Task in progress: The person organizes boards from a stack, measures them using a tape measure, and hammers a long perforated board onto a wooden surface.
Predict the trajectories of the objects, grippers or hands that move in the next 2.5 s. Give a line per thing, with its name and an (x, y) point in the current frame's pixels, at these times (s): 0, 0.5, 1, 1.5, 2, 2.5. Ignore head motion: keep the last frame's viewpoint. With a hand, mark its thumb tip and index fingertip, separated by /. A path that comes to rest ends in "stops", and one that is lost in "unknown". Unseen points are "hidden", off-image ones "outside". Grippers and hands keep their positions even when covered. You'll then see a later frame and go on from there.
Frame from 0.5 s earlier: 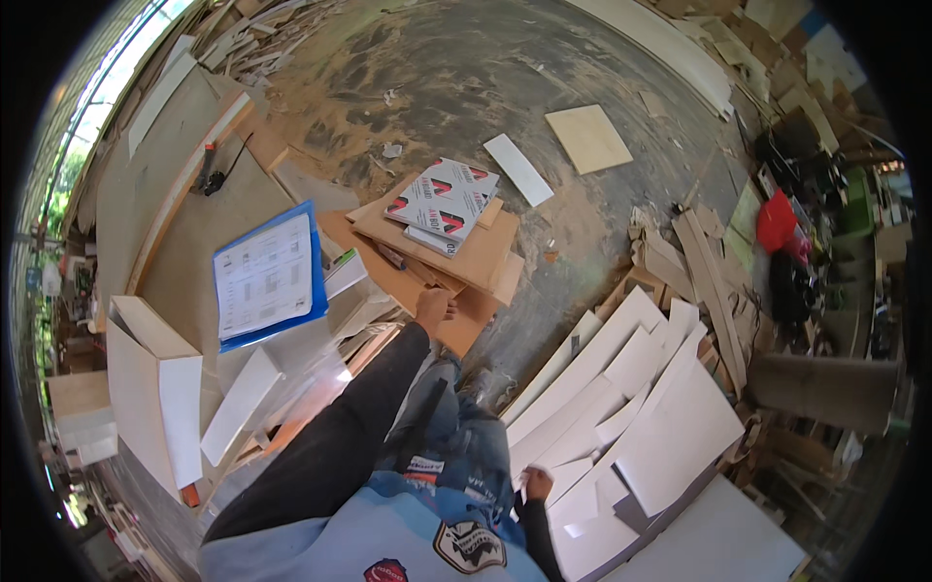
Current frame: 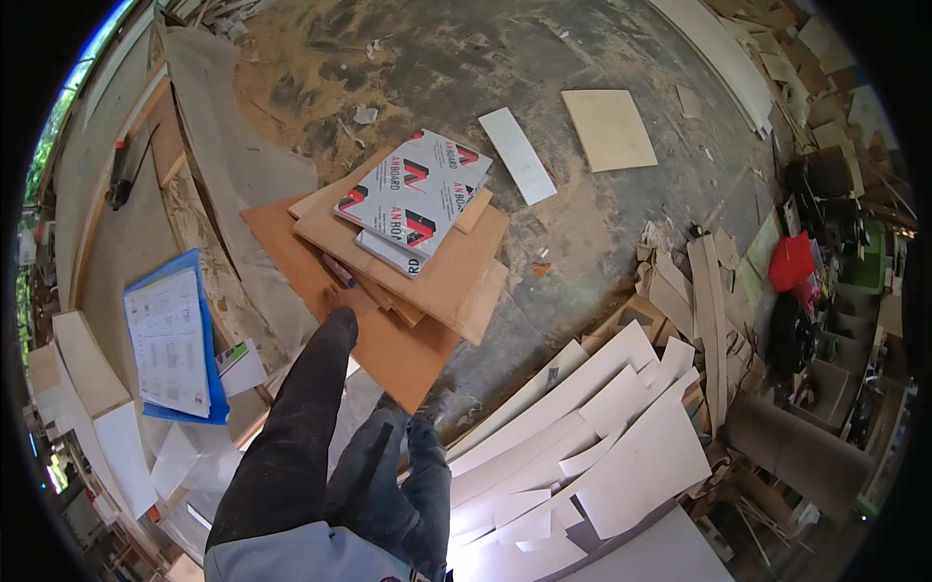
blue sanding block: (338, 271) (372, 329) (342, 537) outside (127, 513) (123, 463)
left hand: (364, 297)/(351, 280) (379, 309)/(385, 324) (371, 497)/(363, 473) (237, 577)/(221, 568) (149, 553)/(142, 542) (122, 471)/(107, 457)
right hand: (458, 534)/(464, 536) (496, 541)/(504, 536) (397, 535)/(384, 519) (261, 572)/(237, 565) (144, 500)/(122, 500) (144, 449)/(120, 442)

